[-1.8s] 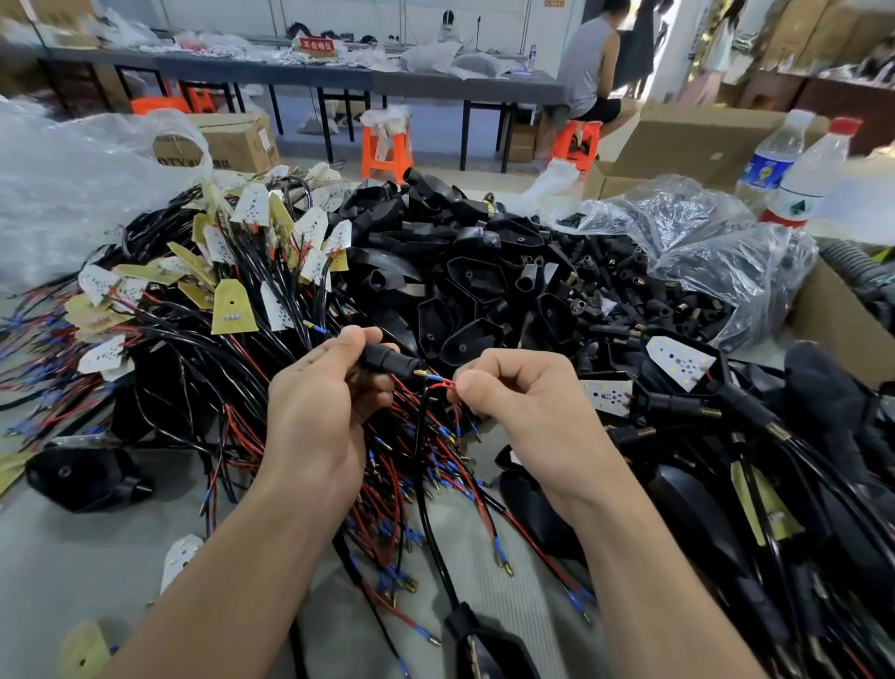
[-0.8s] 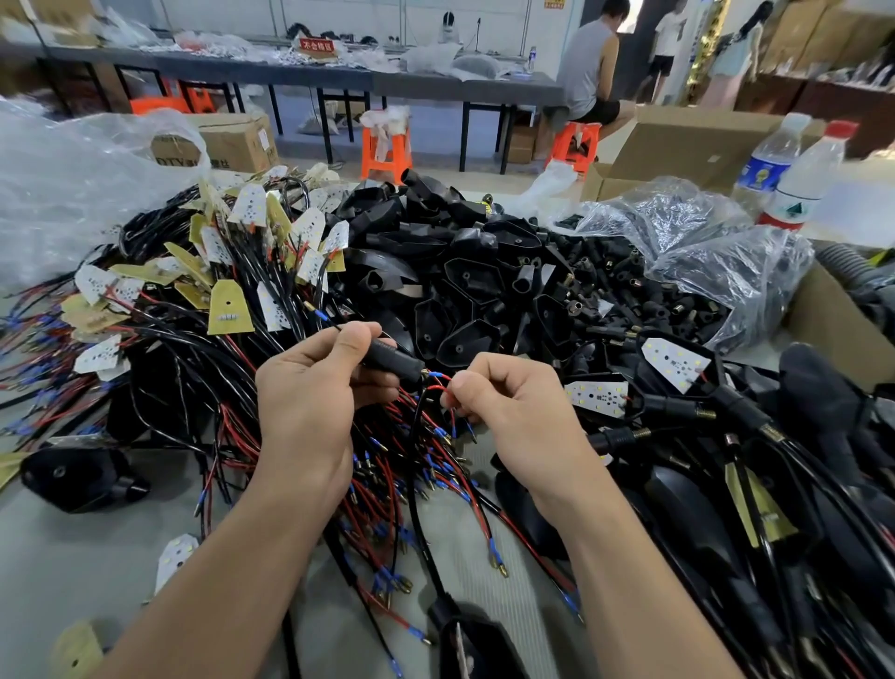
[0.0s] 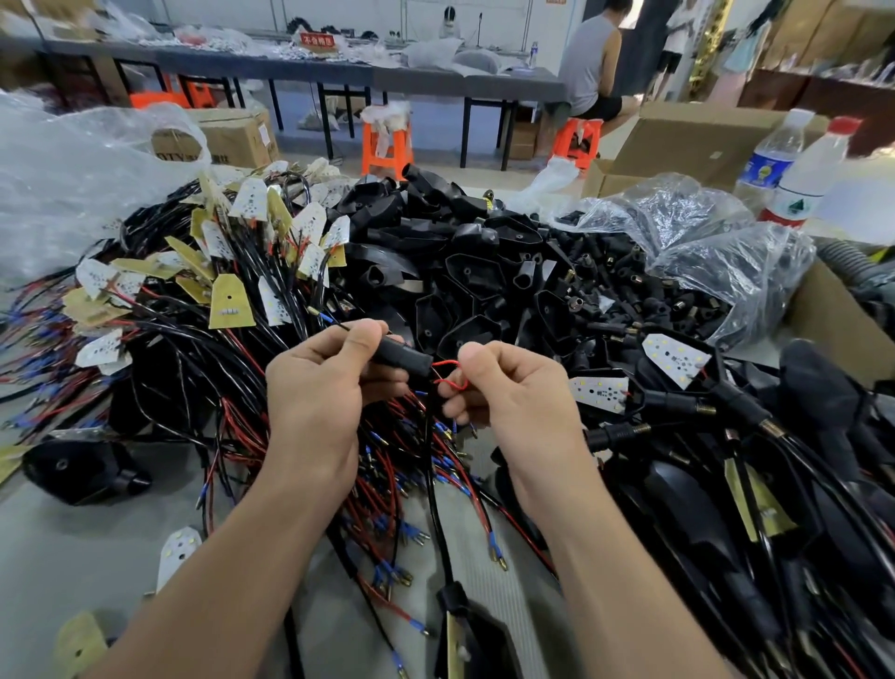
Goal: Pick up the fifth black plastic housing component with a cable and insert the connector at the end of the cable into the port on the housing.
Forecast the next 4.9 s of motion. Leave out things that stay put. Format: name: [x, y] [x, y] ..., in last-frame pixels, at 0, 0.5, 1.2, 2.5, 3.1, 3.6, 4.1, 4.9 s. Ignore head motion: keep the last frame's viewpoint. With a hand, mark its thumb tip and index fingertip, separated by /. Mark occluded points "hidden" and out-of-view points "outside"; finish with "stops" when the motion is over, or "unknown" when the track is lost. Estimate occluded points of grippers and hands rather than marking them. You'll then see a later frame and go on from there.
black rubber stem connector: [404, 357] [410, 363] [402, 352] [397, 358] [416, 365] [403, 365] [399, 367] [427, 377]
black housing with LED board and cable: [475, 644] [472, 641] [470, 641] [495, 651] [526, 644] [512, 633] [521, 639] [499, 655]
left hand: [370, 325]/[389, 334] [388, 321]/[402, 338] [369, 317]/[389, 330] [362, 314]/[389, 329] [381, 316]/[419, 348] [366, 304]/[402, 350] [370, 320]/[407, 359] [403, 329]/[427, 356]
right hand: [460, 349]/[453, 386] [465, 375]/[455, 403] [452, 362]/[417, 381] [418, 377]/[419, 405] [450, 375]/[437, 371] [434, 405]/[433, 406] [433, 400]/[423, 410] [428, 412]/[424, 402]

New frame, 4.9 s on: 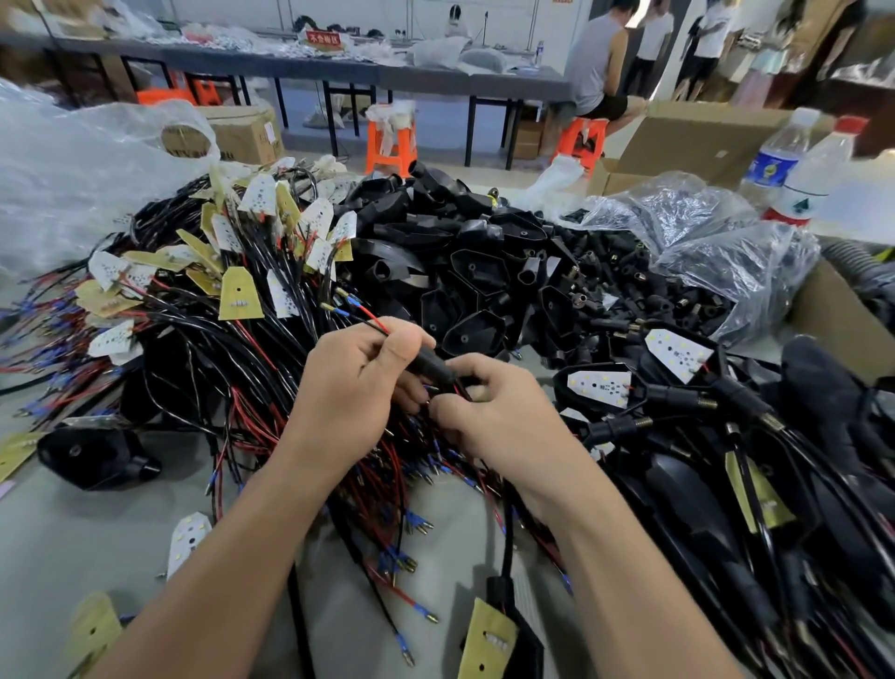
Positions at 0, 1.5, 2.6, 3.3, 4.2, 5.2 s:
black rubber stem connector: [432, 368] [481, 341] [515, 342] [520, 345] [508, 361] [489, 363]
black housing with LED board and cable: [501, 638] [447, 468] [427, 370] [440, 374] [419, 379] [411, 399]
left hand: [409, 321]/[432, 348] [417, 313]/[386, 276] [443, 371]/[452, 382] [456, 395]/[471, 355] [447, 383]/[454, 369] [430, 364]/[468, 374]
right hand: [433, 403]/[429, 394] [456, 352]/[445, 384] [502, 351]/[501, 330] [508, 361]/[505, 334] [497, 387]/[491, 348] [473, 389]/[460, 358]

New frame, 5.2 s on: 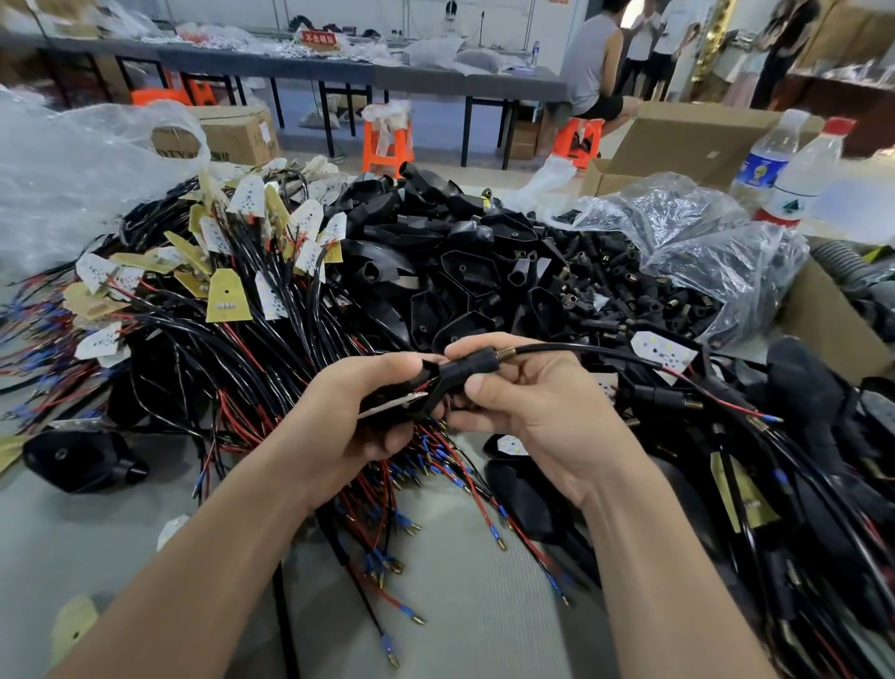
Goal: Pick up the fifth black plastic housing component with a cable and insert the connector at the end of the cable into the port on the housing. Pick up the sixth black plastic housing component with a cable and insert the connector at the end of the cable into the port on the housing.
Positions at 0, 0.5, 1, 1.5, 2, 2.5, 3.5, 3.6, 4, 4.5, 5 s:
black rubber stem connector: [475, 364] [501, 342] [500, 347] [487, 359] [505, 342] [486, 325] [654, 372] [671, 376] [741, 396] stops
black housing with LED board and cable: [397, 400] [428, 345] [425, 343] [410, 361] [425, 359] [407, 342] [701, 345] [664, 340] [664, 353] stops
left hand: [416, 365]/[455, 376] [402, 333]/[385, 359] [418, 346]/[395, 328] [411, 338]/[423, 331] [412, 348]/[441, 350] [378, 332]/[421, 329] [639, 384]/[638, 368] [588, 329]/[592, 371] [422, 343]/[425, 316] [382, 362]/[393, 360] [389, 328]/[383, 333]
right hand: [460, 391]/[446, 359] [486, 366]/[478, 334] [486, 357]/[474, 337] [474, 363]/[462, 346] [474, 356]/[489, 334] [489, 346]/[499, 284] [733, 421]/[705, 392] [663, 397]/[638, 369] [478, 357]/[468, 309] [399, 347]/[418, 330] [465, 326]/[449, 324]

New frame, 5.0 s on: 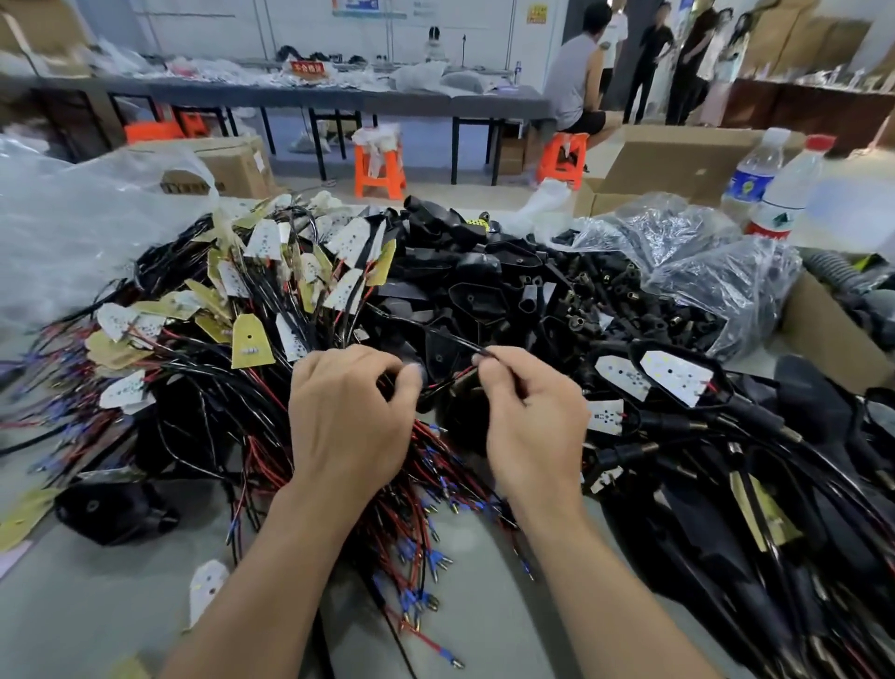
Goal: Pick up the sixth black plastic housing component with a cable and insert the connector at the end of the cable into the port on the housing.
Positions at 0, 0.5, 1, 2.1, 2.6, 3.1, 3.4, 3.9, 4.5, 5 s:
black plastic housing: hidden hidden hidden [455, 380] [454, 355] [464, 397] [469, 398] [481, 410] [474, 414] [479, 423]
LED board with cable: [380, 262] [326, 269] [272, 212] [584, 289] [601, 325] [665, 320] hidden hidden hidden hidden
left hand: [408, 364]/[401, 367] [351, 347]/[335, 295] [327, 294]/[385, 328] [419, 381]/[432, 385] [426, 371]/[444, 351] [436, 385]/[480, 399] [437, 395]/[472, 396] [479, 403]/[494, 401] [484, 427]/[467, 397] [450, 438]/[447, 397]
right hand: [484, 359]/[468, 358] [455, 492]/[455, 486] [432, 443]/[430, 442] [510, 365]/[489, 351] [455, 400]/[462, 430] [521, 353]/[513, 380] [521, 361]/[522, 362] [512, 367]/[525, 354] [495, 382]/[483, 381] [522, 352]/[517, 346]

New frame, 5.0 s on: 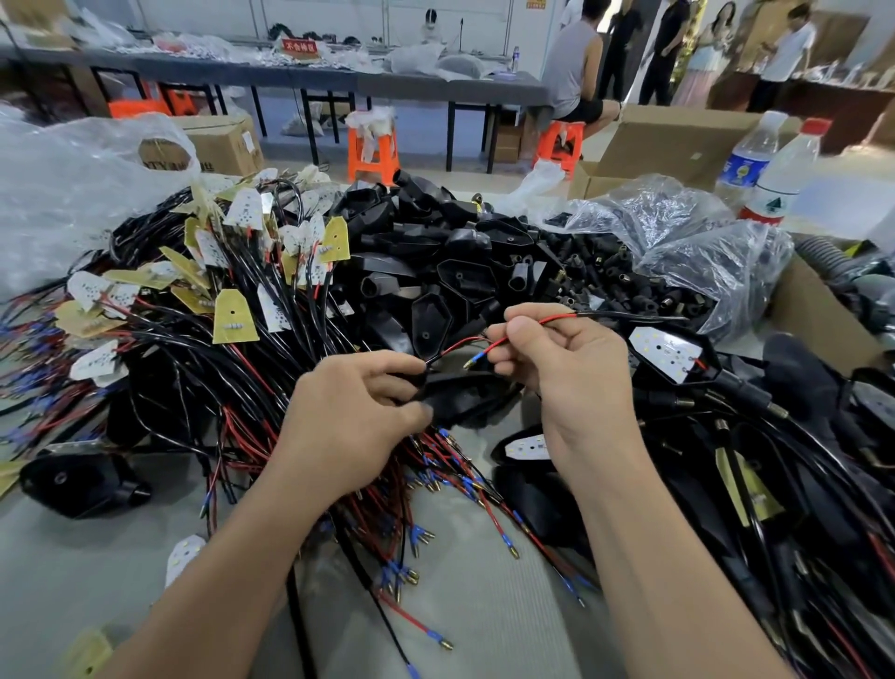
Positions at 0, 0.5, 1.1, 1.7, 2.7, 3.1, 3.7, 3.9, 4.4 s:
black plastic housing: [464, 398] [454, 367] [478, 342] [528, 306] [536, 317] [514, 367] [463, 367] [443, 347] [425, 348]
LED board with cable: hidden hidden hidden [633, 299] [570, 276] [523, 302] [488, 319] [475, 317] [442, 341]
left hand: [434, 413]/[432, 371] [446, 381]/[426, 350] [430, 404]/[433, 361] [269, 354]/[307, 322] [433, 381]/[429, 386] [493, 393]/[484, 454] [446, 379]/[478, 364] [434, 367]/[451, 345] [452, 380]/[447, 328]
right hand: [510, 326]/[504, 319] [470, 345]/[463, 344] [451, 354]/[486, 274] [517, 311]/[527, 293] [535, 297]/[540, 291] [517, 319]/[490, 299] [474, 343]/[454, 319] [489, 332]/[464, 325] [459, 351]/[449, 347]

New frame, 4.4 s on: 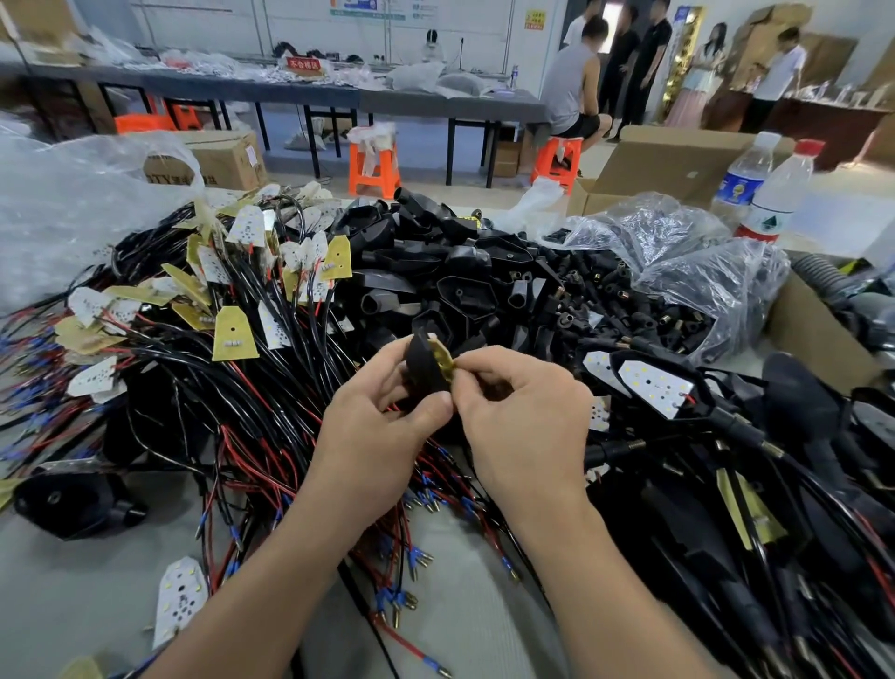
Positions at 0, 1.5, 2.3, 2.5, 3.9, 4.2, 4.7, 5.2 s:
black plastic housing: [425, 367] [444, 408] [559, 618] [557, 623] [552, 634] [545, 626] [552, 635] [540, 632]
LED board with cable: [442, 360] [437, 412] [568, 636] [567, 640] [571, 645] [565, 634] [574, 647] [561, 648]
black rubber stem connector: hidden hidden hidden hidden hidden hidden [504, 293] [500, 352]
left hand: [452, 399]/[447, 347] [457, 429]/[423, 421] [397, 371]/[400, 342] [392, 363]/[396, 342] [428, 378]/[434, 385] [429, 376]/[441, 379] [429, 383]/[444, 378] [420, 372]/[438, 356]
right hand: [458, 370]/[449, 366] [470, 296]/[425, 285] [458, 498]/[400, 507] [460, 521]/[399, 531] [585, 288]/[588, 308] [559, 323]/[575, 314] [529, 274]/[513, 288] [527, 344]/[495, 347]

